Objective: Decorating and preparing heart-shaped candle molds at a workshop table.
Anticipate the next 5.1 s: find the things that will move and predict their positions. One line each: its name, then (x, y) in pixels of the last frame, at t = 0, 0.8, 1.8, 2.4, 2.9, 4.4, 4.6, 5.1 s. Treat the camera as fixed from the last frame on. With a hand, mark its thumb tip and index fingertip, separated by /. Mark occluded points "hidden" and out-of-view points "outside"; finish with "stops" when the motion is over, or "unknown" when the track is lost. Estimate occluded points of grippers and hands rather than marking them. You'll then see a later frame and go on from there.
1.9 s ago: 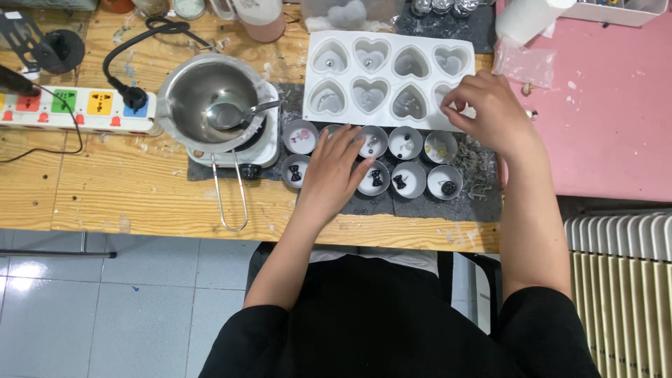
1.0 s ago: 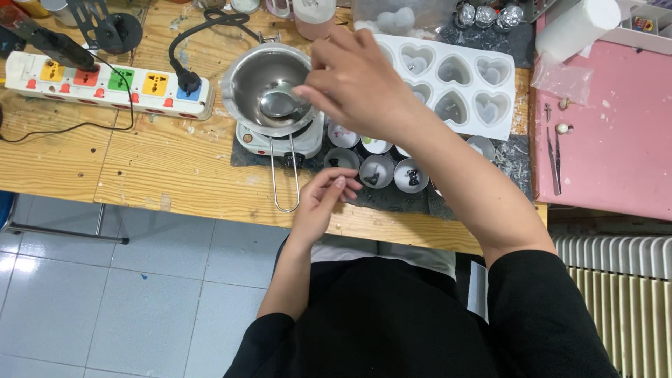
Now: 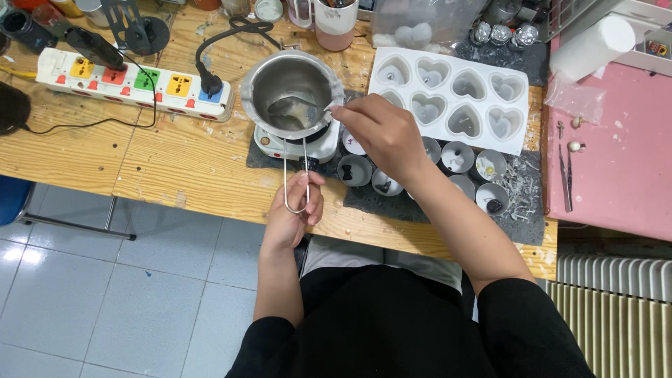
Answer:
metal spoon: (299, 107) (304, 106) (302, 108) (305, 100) (305, 107) (285, 120) stops
steel melting pot with wire handle: (291, 94) (289, 94) (286, 94) (289, 93) (298, 95) (274, 96) stops
white silicone heart mold tray: (447, 98) (447, 98) (447, 98) (447, 98) (447, 98) (447, 98) (447, 98) (461, 93)
left hand: (299, 174)/(320, 183) (306, 175)/(326, 184) (281, 180)/(322, 183) (283, 176)/(310, 175) (285, 178)/(301, 157) (359, 203)/(364, 199) (408, 168)/(409, 154) (412, 95)/(401, 90)
right hand: (343, 120)/(337, 110) (309, 116)/(309, 99) (324, 94)/(338, 82) (338, 105)/(345, 106) (330, 134)/(317, 122) (548, 161)/(547, 154) (526, 147)/(530, 139) (525, 134)/(525, 137)

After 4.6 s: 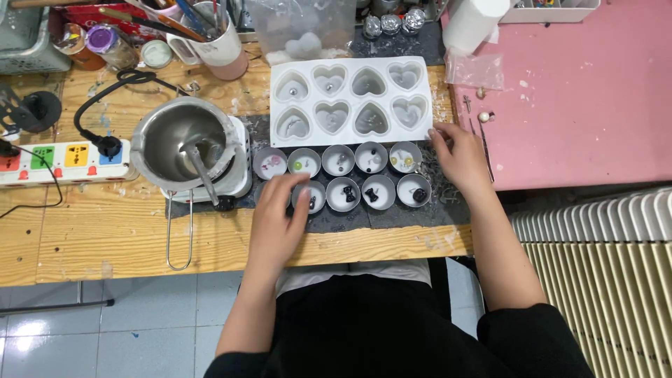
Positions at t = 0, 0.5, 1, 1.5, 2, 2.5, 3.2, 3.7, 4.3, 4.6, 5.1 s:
left hand: (304, 192)/(303, 177) (304, 113)/(294, 110) (276, 92)/(271, 91) (271, 76)/(264, 75) (267, 66)/(259, 64) (269, 69)/(259, 66) (268, 84)/(262, 83) (337, 95)/(343, 82) (369, 127)/(379, 108) (368, 129)/(375, 111) (366, 127)/(373, 108)
right hand: (435, 134)/(438, 125) (434, 120)/(437, 123) (430, 94)/(435, 100) (430, 74)/(433, 74) (436, 71)/(439, 71) (434, 74)/(436, 73) (429, 85)/(434, 88) (433, 86)/(436, 85) stops

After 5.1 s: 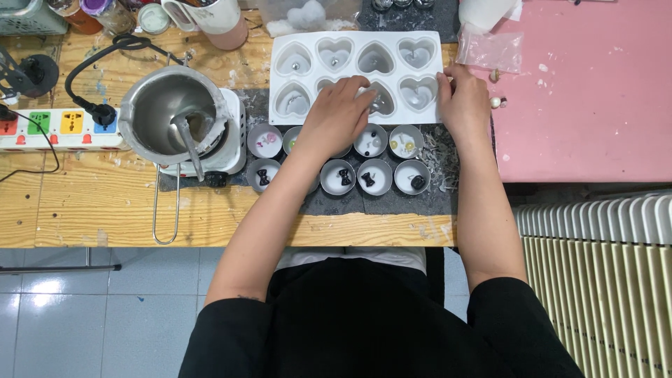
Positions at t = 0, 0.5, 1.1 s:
left hand: (365, 114)/(374, 93) (325, 147)/(323, 120) (281, 236)/(288, 234)
right hand: (441, 77)/(445, 75) (418, 134)/(425, 118) (462, 228)/(459, 247)

